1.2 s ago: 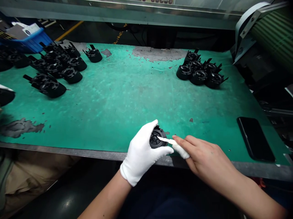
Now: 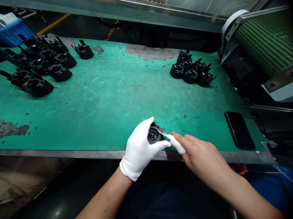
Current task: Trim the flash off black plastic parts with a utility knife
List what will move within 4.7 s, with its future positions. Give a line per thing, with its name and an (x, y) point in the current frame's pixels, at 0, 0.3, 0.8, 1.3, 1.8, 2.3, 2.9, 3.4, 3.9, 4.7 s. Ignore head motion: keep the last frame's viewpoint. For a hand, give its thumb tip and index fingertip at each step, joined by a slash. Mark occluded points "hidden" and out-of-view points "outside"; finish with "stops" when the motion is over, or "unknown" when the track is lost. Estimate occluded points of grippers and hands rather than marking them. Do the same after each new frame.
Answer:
utility knife: (169, 136) (168, 135) (169, 133) (170, 136) (178, 127) (170, 133) (162, 135) (163, 131) (163, 129) (163, 139)
left hand: (168, 142)/(153, 119) (168, 143)/(153, 119) (168, 141)/(153, 119) (168, 143)/(153, 120) (168, 142)/(160, 134) (161, 149)/(149, 121) (163, 141)/(147, 117) stops
right hand: (184, 146)/(171, 133) (182, 140)/(168, 134) (181, 142)/(170, 131) (182, 139)/(169, 132) (185, 135)/(177, 129) (180, 139)/(168, 133) (174, 138)/(162, 131) (174, 135)/(163, 129) (177, 135)/(167, 128) (173, 145)/(166, 146)

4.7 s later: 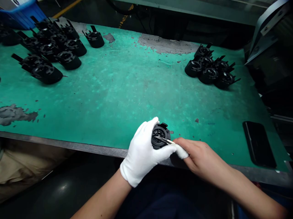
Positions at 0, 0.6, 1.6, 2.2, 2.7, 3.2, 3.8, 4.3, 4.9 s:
round black plastic part: (160, 136) (160, 136) (161, 136) (161, 137) (161, 140) (169, 138) (168, 138) (168, 138) (163, 139)
utility knife: (172, 143) (175, 140) (174, 130) (176, 142) (175, 129) (183, 136) (183, 136) (183, 143) (177, 136)
left hand: (174, 145)/(157, 119) (173, 146)/(159, 119) (174, 146)/(159, 120) (173, 146)/(160, 121) (171, 158)/(151, 132) (180, 149)/(161, 119) (180, 150)/(165, 122) (180, 150)/(166, 123) (174, 154)/(161, 133)
right hand: (183, 152)/(175, 152) (192, 148)/(180, 149) (189, 133)/(176, 130) (191, 151)/(176, 143) (177, 137)/(171, 129) (197, 143)/(183, 136) (198, 144)/(184, 137) (197, 153)/(183, 144) (179, 144)/(171, 132)

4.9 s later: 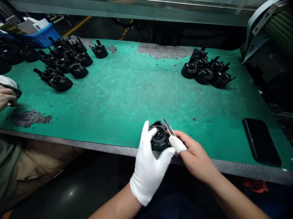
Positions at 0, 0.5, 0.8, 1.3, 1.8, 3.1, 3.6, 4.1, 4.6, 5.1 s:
utility knife: (171, 133) (175, 131) (175, 130) (174, 129) (176, 134) (173, 129) (177, 142) (177, 137) (175, 138) (174, 132)
left hand: (169, 149)/(156, 130) (172, 144)/(151, 117) (171, 143)/(155, 119) (170, 142)/(155, 119) (171, 143)/(158, 120) (170, 140)/(161, 123) (174, 141)/(162, 127) (172, 140)/(162, 128) (160, 146)/(162, 121) (163, 144)/(163, 120)
right hand: (174, 139)/(167, 129) (188, 137)/(176, 131) (185, 134)/(174, 130) (187, 133)/(175, 129) (190, 142)/(175, 136) (187, 135)/(175, 127) (191, 149)/(180, 140) (192, 147)/(182, 138) (187, 140)/(175, 137) (186, 134)/(176, 130)

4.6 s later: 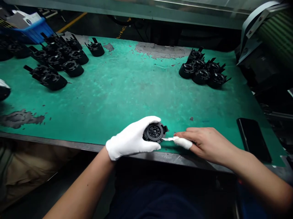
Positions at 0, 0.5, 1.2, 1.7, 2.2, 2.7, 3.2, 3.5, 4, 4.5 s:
round black plastic part: (155, 133) (156, 132) (159, 137) (158, 137) (160, 137) (145, 130) (156, 136) (157, 136) (159, 136) (160, 136)
utility knife: (173, 139) (172, 132) (172, 146) (172, 145) (171, 145) (188, 134) (172, 138) (171, 134) (170, 134) (169, 132)
left hand: (158, 147)/(160, 121) (161, 144)/(161, 121) (169, 145)/(158, 124) (169, 147)/(159, 125) (170, 147)/(160, 124) (147, 131)/(138, 108) (162, 144)/(155, 117) (164, 143)/(154, 118) (165, 142)/(154, 119) (166, 140)/(155, 121)
right hand: (184, 140)/(173, 137) (183, 135)/(174, 131) (186, 156)/(172, 153) (186, 154)/(171, 149) (187, 151)/(177, 155) (202, 144)/(186, 137) (185, 140)/(172, 134) (184, 139)/(173, 131) (179, 140)/(170, 133) (181, 139)/(173, 132)

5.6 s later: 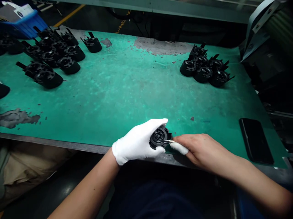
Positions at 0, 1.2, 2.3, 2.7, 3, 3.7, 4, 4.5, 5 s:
round black plastic part: (160, 137) (153, 138) (143, 129) (143, 128) (143, 129) (144, 129) (148, 150) (148, 159) (149, 160)
utility knife: (170, 142) (154, 164) (161, 132) (161, 129) (164, 116) (178, 123) (169, 147) (168, 172) (159, 163)
left hand: (161, 148)/(168, 122) (162, 144)/(146, 123) (154, 138)/(139, 112) (152, 136)/(140, 111) (152, 135)/(139, 112) (149, 138)/(142, 111) (149, 144)/(144, 116) (151, 164)/(151, 152) (157, 169)/(151, 155)
right hand: (182, 146)/(174, 148) (156, 165)/(149, 180) (171, 136)/(160, 130) (173, 131)/(160, 128) (175, 119)/(165, 114) (177, 132)/(170, 120) (159, 168)/(156, 138) (173, 175)/(160, 177) (164, 165)/(159, 181)

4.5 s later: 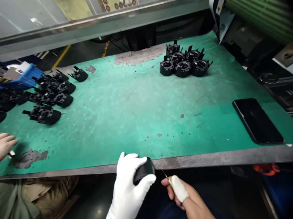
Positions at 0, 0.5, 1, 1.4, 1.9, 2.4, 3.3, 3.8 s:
round black plastic part: (144, 172) (146, 172) (146, 173) (151, 199) (143, 182) (144, 176) (144, 176) (142, 180)
utility knife: (168, 179) (158, 171) (160, 174) (177, 182) (163, 180) (157, 175) (157, 172) (154, 175)
left hand: (149, 175)/(145, 163) (155, 180)/(146, 167) (151, 176)/(144, 164) outside/(130, 169) (146, 184)/(141, 163) (148, 176)/(149, 167) (148, 175)/(149, 170) (148, 178)/(152, 179)
right hand: (172, 182)/(163, 186) (161, 174)/(161, 191) (162, 177)/(162, 190) (163, 188)/(153, 178) (164, 183)/(161, 194) (160, 177)/(158, 190) (160, 172)/(155, 183) (158, 175)/(156, 189)

